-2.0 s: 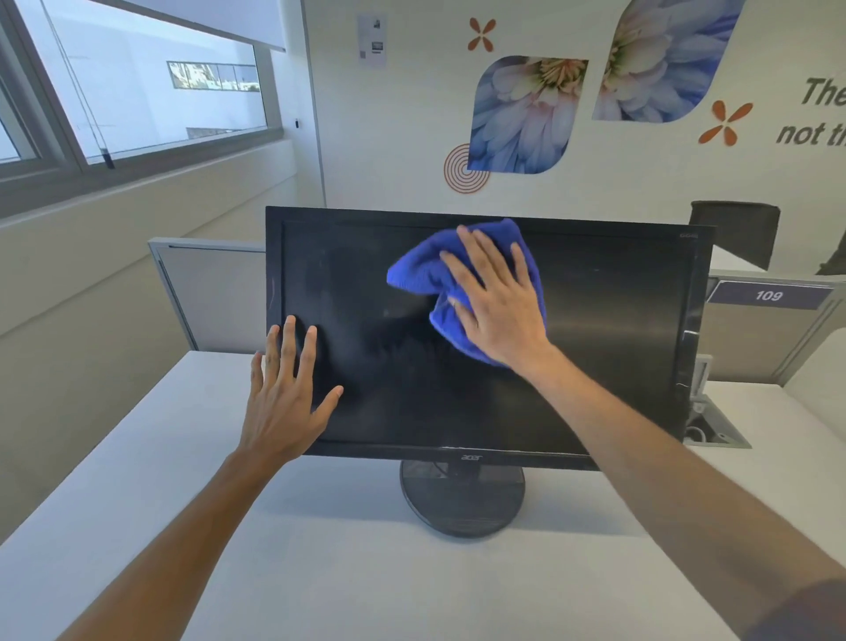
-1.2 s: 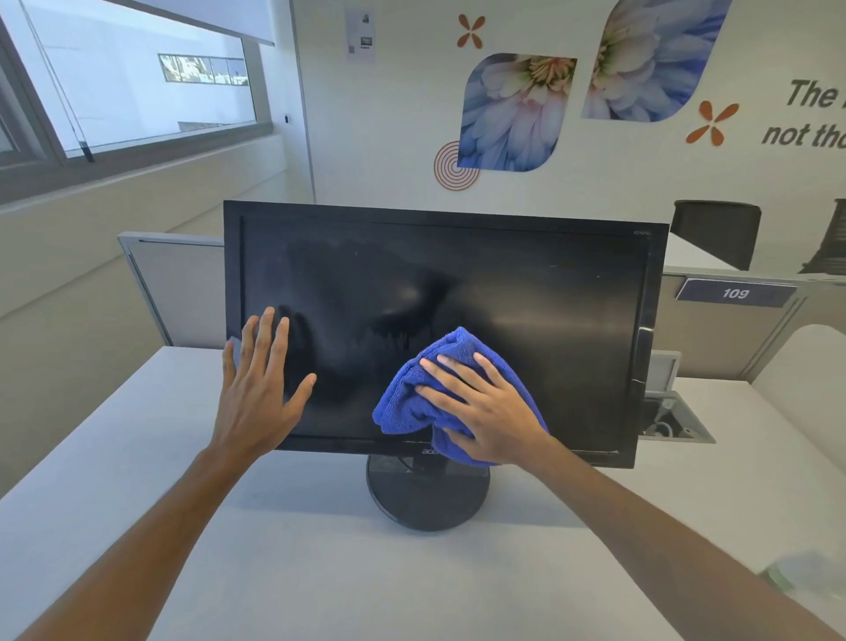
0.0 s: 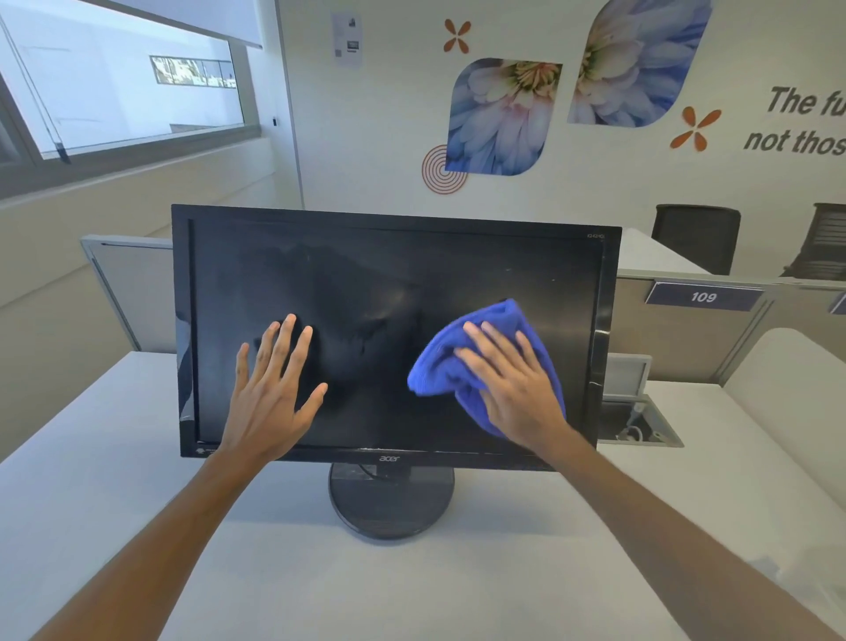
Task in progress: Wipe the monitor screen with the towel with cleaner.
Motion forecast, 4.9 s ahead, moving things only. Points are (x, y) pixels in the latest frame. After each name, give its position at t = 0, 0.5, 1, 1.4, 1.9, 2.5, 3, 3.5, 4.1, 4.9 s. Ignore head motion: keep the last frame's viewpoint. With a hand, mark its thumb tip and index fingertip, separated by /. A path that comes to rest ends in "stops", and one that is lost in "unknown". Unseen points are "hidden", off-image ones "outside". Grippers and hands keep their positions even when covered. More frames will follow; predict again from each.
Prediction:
blue microfiber towel: (486, 363) (517, 314) (530, 392) (569, 282) (559, 422) (559, 267) (594, 273) (590, 364) (582, 468) (613, 283)
left hand: (325, 383)/(308, 333) (330, 383)/(310, 332) (340, 377)/(316, 316) (348, 380)/(328, 322) (345, 391)/(324, 334) (355, 381)/(334, 323) (350, 386)/(328, 330) (342, 399)/(320, 344) (336, 404)/(314, 350) (264, 386)/(222, 333)
right hand: (481, 374)/(466, 345) (510, 334)/(505, 297) (517, 406)/(517, 369) (564, 296)/(573, 253) (543, 430)/(548, 401) (546, 280)/(546, 240) (588, 296)/(599, 248) (584, 390)/(592, 348) (570, 495)/(579, 454) (597, 301)/(622, 270)

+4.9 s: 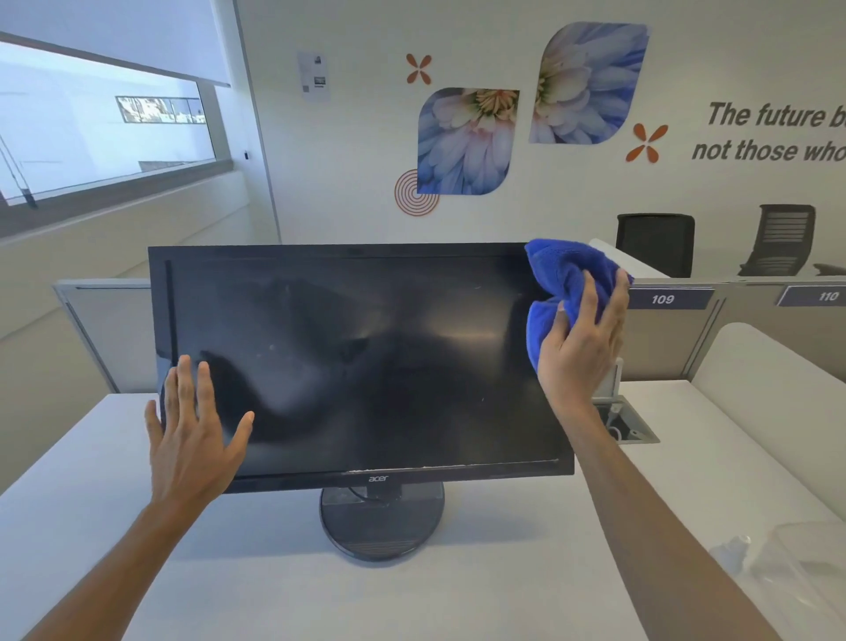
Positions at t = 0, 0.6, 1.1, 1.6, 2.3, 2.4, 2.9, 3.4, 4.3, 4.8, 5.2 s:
blue microfiber towel: (571, 293) (489, 316) (425, 325) (325, 316) (233, 363) (238, 387) (235, 485) (242, 496) (359, 503) (426, 502) (481, 499)
left hand: (248, 417)/(204, 368) (238, 415)/(190, 365) (225, 419)/(177, 368) (203, 426)/(172, 369) (160, 454)/(142, 377) (156, 459)/(141, 387) (151, 464)/(147, 407) (178, 475)/(162, 408) (243, 524)/(255, 445) (299, 505)/(279, 437) (336, 471)/(310, 419)
right hand: (558, 311)/(578, 281) (453, 319)/(465, 285) (397, 323)/(416, 290) (293, 326)/(296, 283) (202, 394)/(187, 359) (202, 429)/(188, 393) (191, 502)/(191, 480) (192, 507)/(198, 490) (317, 499)/(326, 485) (389, 495)/(397, 480) (445, 489)/(454, 480)

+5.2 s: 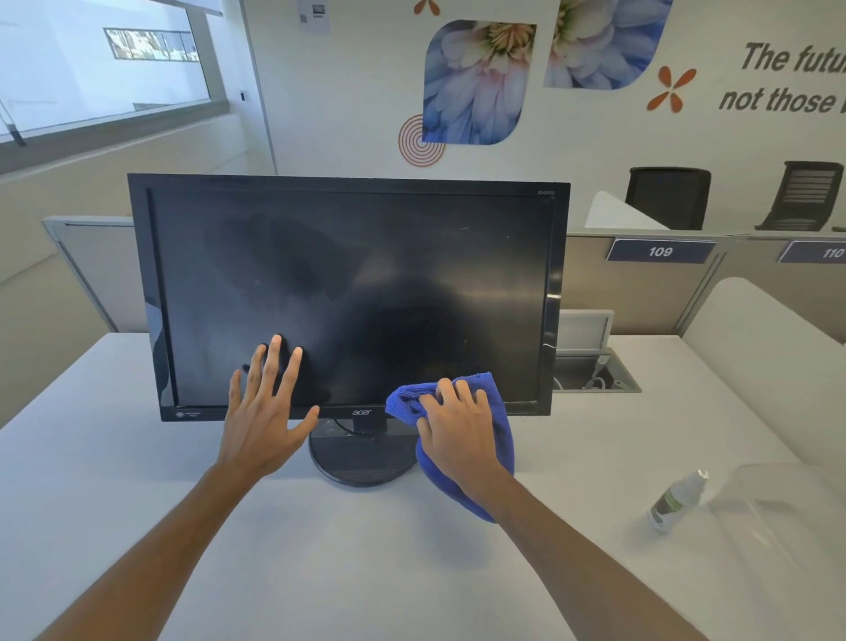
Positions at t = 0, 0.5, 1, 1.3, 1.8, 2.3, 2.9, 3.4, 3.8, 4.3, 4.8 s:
blue microfiber towel: (460, 434) (513, 436) (550, 436) (573, 440) (491, 335) (538, 426) (499, 355) (535, 406) (534, 239) (537, 329) (544, 437)
right hand: (426, 424)/(435, 416) (479, 424)/(489, 414) (517, 423)/(526, 414) (539, 421)/(549, 416) (469, 343)/(467, 319) (512, 424)/(511, 405) (476, 371)/(469, 347) (529, 376)/(525, 361) (515, 233)/(535, 196) (532, 340)/(545, 300) (528, 435)/(538, 402)

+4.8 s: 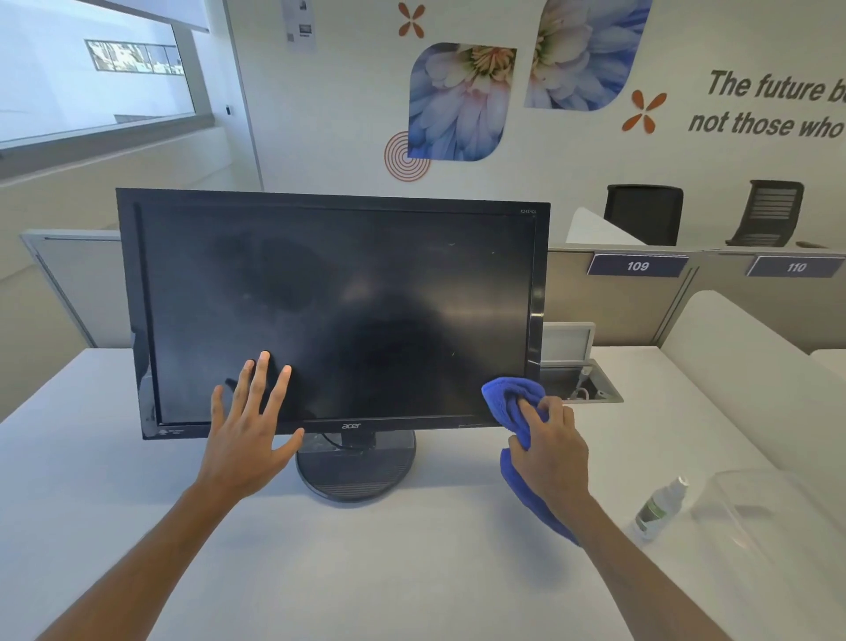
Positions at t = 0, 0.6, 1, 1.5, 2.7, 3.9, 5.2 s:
blue microfiber towel: (530, 448) (510, 460) (499, 465) (537, 465) (523, 468) (293, 469) (184, 474)
left hand: (309, 425)/(286, 376) (314, 426)/(287, 378) (315, 424)/(288, 378) (312, 425)/(287, 379) (310, 427)/(287, 380) (194, 448)/(172, 388) (143, 461)/(140, 383)
right hand: (515, 447)/(524, 413) (500, 430)/(515, 417) (492, 426)/(490, 423) (531, 433)/(532, 417) (507, 431)/(518, 408) (274, 465)/(280, 441) (140, 461)/(157, 430)

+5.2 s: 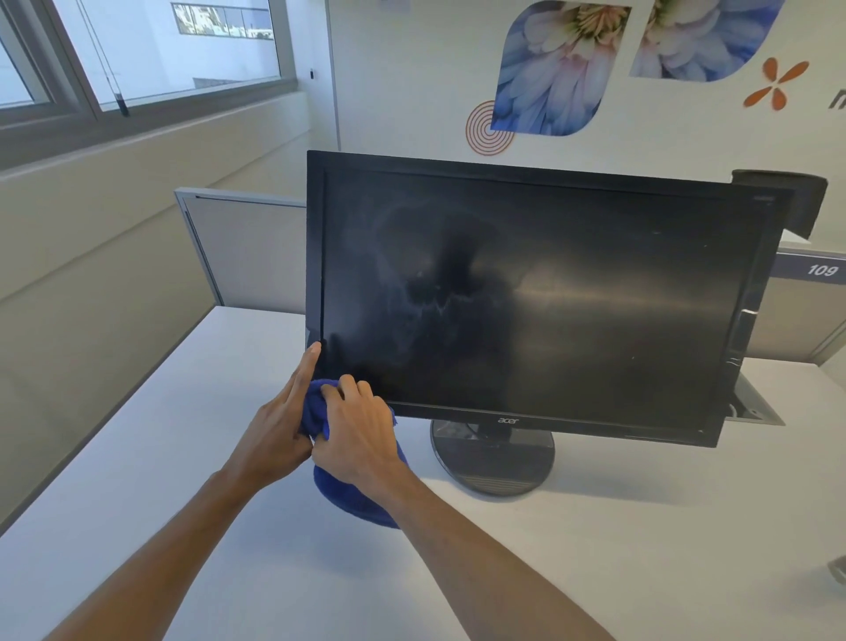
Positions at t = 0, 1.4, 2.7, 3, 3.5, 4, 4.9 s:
blue microfiber towel: (349, 447) (561, 472) (777, 246) (739, 248) (716, 346) (697, 440) (524, 450)
left hand: (312, 430)/(314, 352) (418, 404)/(389, 343) (372, 363)/(328, 304) (373, 364)/(330, 307) (380, 370)/(335, 309) (373, 384)/(333, 320) (326, 404)/(309, 330)
right hand: (311, 429)/(323, 400) (539, 440)/(537, 407) (784, 233)/(818, 184) (735, 254)/(774, 193) (708, 363)/(739, 309) (672, 470)/(707, 423) (471, 481)/(505, 416)

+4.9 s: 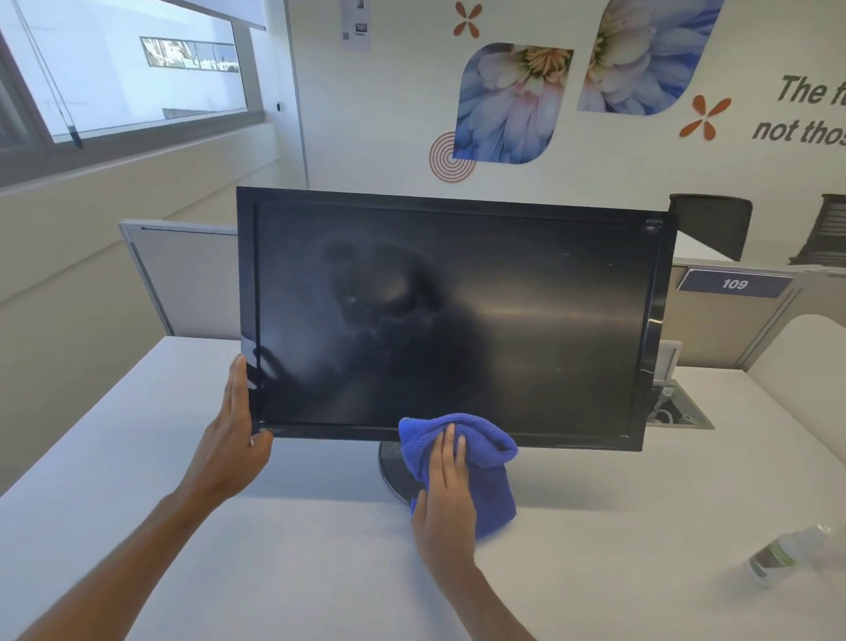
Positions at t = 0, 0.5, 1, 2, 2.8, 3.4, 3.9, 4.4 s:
blue microfiber towel: (463, 467) (372, 444) (315, 414) (299, 232) (463, 249) (620, 266) (650, 289) (678, 440)
left hand: (262, 430)/(242, 358) (249, 447)/(239, 370) (231, 431)/(223, 367) (272, 417)/(229, 358) (306, 399)/(265, 340) (311, 398)/(262, 340) (313, 390)/(263, 341) (348, 433)/(334, 402)
right hand: (413, 501)/(443, 433) (348, 492)/(323, 435) (286, 466)/(261, 434) (275, 250)/(251, 193) (452, 270)/(446, 212) (612, 281)/(617, 228) (661, 295)/(667, 242) (715, 408)/(688, 391)

